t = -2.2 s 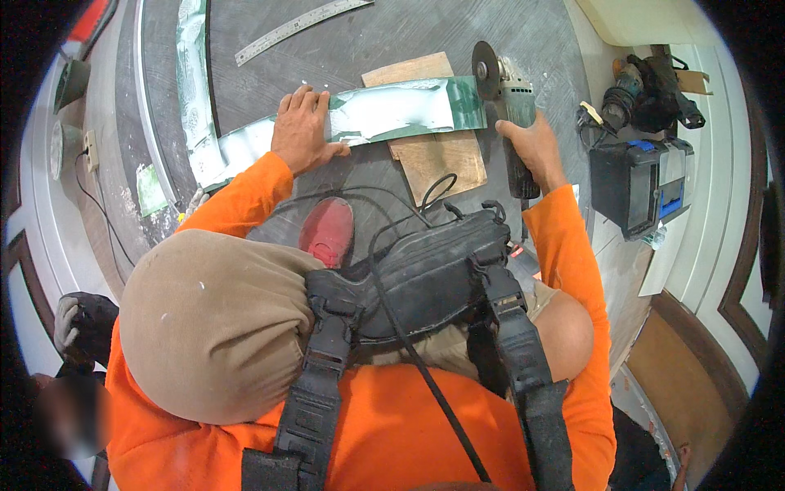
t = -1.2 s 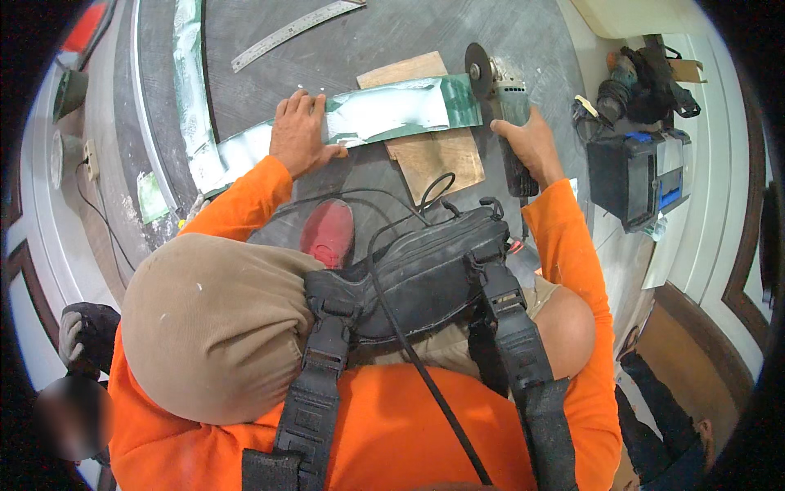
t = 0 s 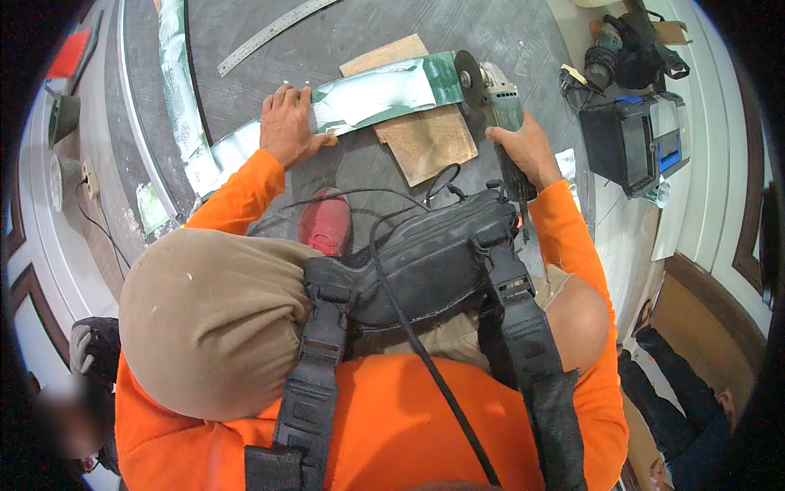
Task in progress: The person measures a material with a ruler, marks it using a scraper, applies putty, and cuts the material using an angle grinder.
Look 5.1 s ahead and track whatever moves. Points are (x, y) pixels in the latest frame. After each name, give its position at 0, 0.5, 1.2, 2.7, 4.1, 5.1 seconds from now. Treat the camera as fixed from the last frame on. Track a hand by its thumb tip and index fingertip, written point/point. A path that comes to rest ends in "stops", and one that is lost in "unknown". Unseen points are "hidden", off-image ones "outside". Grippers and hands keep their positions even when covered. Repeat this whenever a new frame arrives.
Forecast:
angle grinder: (505, 115) (503, 115) (504, 118) (578, 279) (578, 283) (588, 296)
left hand: (328, 138)/(305, 88) (328, 136)/(305, 88) (328, 139)/(306, 90) (458, 57)/(451, 47) (522, 79)/(529, 78) (552, 40)/(559, 32)
right hand: (492, 130)/(507, 119) (493, 131)/(506, 119) (493, 134)/(507, 121) (578, 287)/(565, 277) (583, 290)/(571, 277) (593, 303)/(580, 290)

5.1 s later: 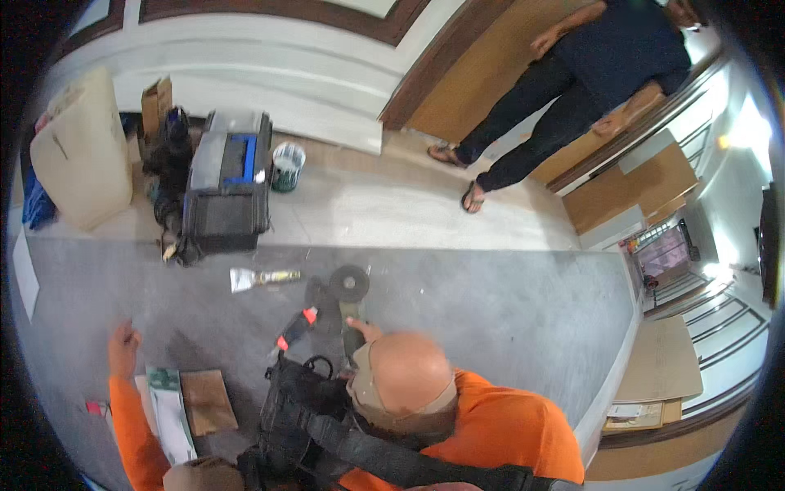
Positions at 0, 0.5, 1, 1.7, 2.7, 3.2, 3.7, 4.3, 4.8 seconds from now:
angle grinder: (352, 317) (327, 321) (352, 351) (307, 368) hidden hidden (322, 334) (339, 343) (348, 332)
left hand: (132, 338)/(128, 322) (173, 446)/(162, 435) outside/(192, 490) outside (219, 483)/(188, 476) outside outside (217, 431)/(211, 409) (221, 426)/(216, 385)
right hand: (359, 314)/(345, 325) (329, 354)/(323, 362) (298, 375)/(296, 376) (275, 388)/(270, 375) (230, 454)/(197, 431) (272, 398)/(256, 384) (306, 349)/(305, 340) (321, 355)/(319, 351) (336, 356)/(333, 356)

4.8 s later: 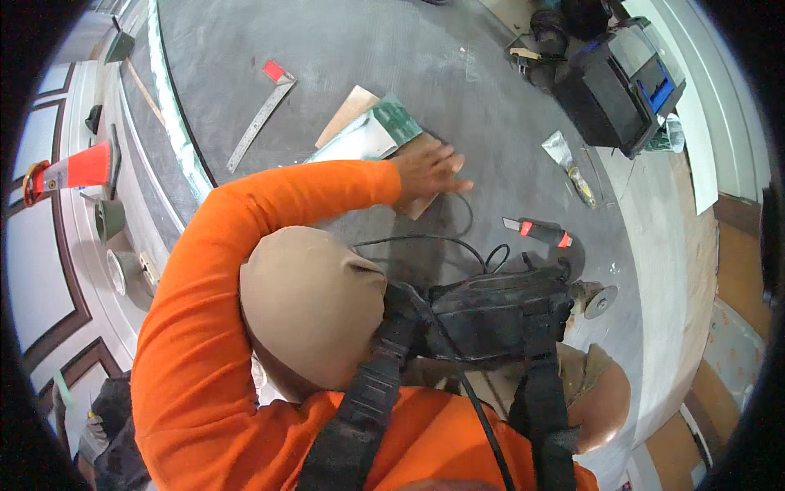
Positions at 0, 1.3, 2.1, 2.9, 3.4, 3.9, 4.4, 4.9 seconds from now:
small wooden board: (399, 160) hidden hidden outside stops
steel try square with red handle: (264, 113) (264, 113) (264, 113) (264, 113) (264, 113) (273, 106) (149, 38) outside

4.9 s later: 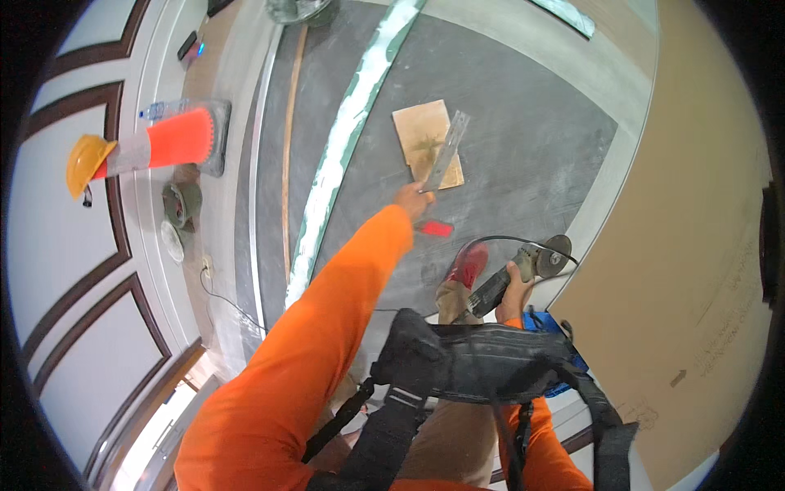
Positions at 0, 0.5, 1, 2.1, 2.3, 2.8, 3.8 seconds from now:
angle grinder: (518, 273) (542, 229) (538, 206) stops
steel try square with red handle: (442, 166) (513, 159) stops
green metal frame with white putty: (343, 135) (343, 135) (382, 73) (355, 113) (359, 116) (348, 142) (364, 83)
left hand: (431, 200)/(429, 195) (460, 83)/(442, 64) (420, 40)/(392, 17) (385, 64)/(364, 43) (389, 71)/(369, 52) (372, 108)/(352, 84) (364, 128)/(346, 103)
right hand: (511, 264)/(522, 261) (546, 197)/(556, 205) (537, 169)/(543, 179) (518, 167)/(534, 179) (518, 167)/(535, 177) (516, 168)/(529, 176) (463, 149)/(479, 158)

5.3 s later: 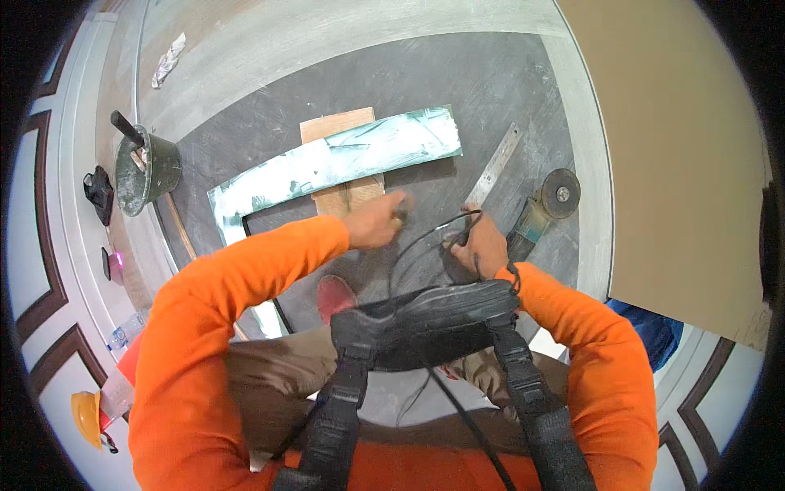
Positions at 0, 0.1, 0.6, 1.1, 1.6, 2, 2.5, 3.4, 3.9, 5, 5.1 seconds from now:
steel try square with red handle: (491, 174) (493, 178) (218, 147) (155, 315) (373, 180) (385, 164) (375, 149) (372, 140) (373, 149) (383, 150) (414, 180)
left hand: (407, 215)/(405, 212) (437, 208)/(437, 205) (202, 213)/(229, 209) (161, 353)/(167, 347) (325, 193)/(340, 198) (324, 178)/(339, 176) (308, 168)/(321, 173) (296, 177)/(344, 156) (297, 185)/(341, 166) (313, 170)/(355, 159) (345, 187)/(386, 183)
right hand: (451, 248)/(467, 209) (450, 246)/(472, 210) (364, 154)/(357, 139) (441, 256)/(440, 246) (565, 335)/(566, 332) (504, 176)/(499, 170) (475, 154)/(468, 158) (480, 137)/(472, 133) (485, 142)/(472, 130) (528, 146)/(521, 118) (549, 177)/(547, 145)

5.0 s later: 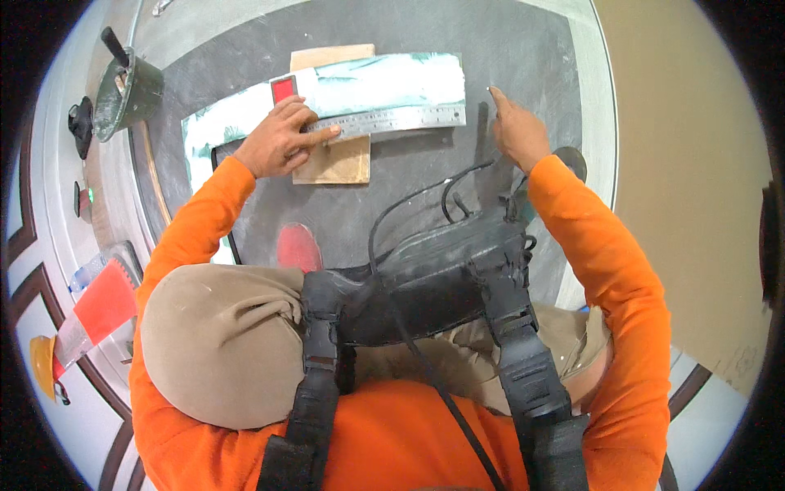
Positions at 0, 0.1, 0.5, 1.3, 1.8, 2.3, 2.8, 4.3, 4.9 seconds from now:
steel try square with red handle: (370, 122) (400, 150) (439, 256) (421, 304) (409, 325) (409, 325) (409, 325) (371, 116) (379, 103)
green bucket with tools: (128, 96) (128, 96) (128, 96) (128, 96) (411, 89) (421, 89) (121, 124) stops
putty-stained scraper: hidden hidden hidden hidden (405, 101) (405, 101) (344, 11) (485, 100) (495, 92)
left hand: (307, 145)/(345, 130) (336, 162)/(374, 154) (386, 264)/(421, 258) (373, 305)/(400, 297) (372, 90)/(373, 95) (373, 78)/(356, 65) (369, 22)/(351, 18) (342, 137)/(357, 108) (353, 122)/(369, 95)
right hand: (506, 121)/(498, 98) (531, 151)/(525, 122) (571, 182)/(555, 152) (598, 281)/(600, 268) (576, 425)/(592, 402) (569, 408)/(580, 392) (608, 321)/(605, 314) (461, 98)/(468, 114) (469, 90)/(474, 103)

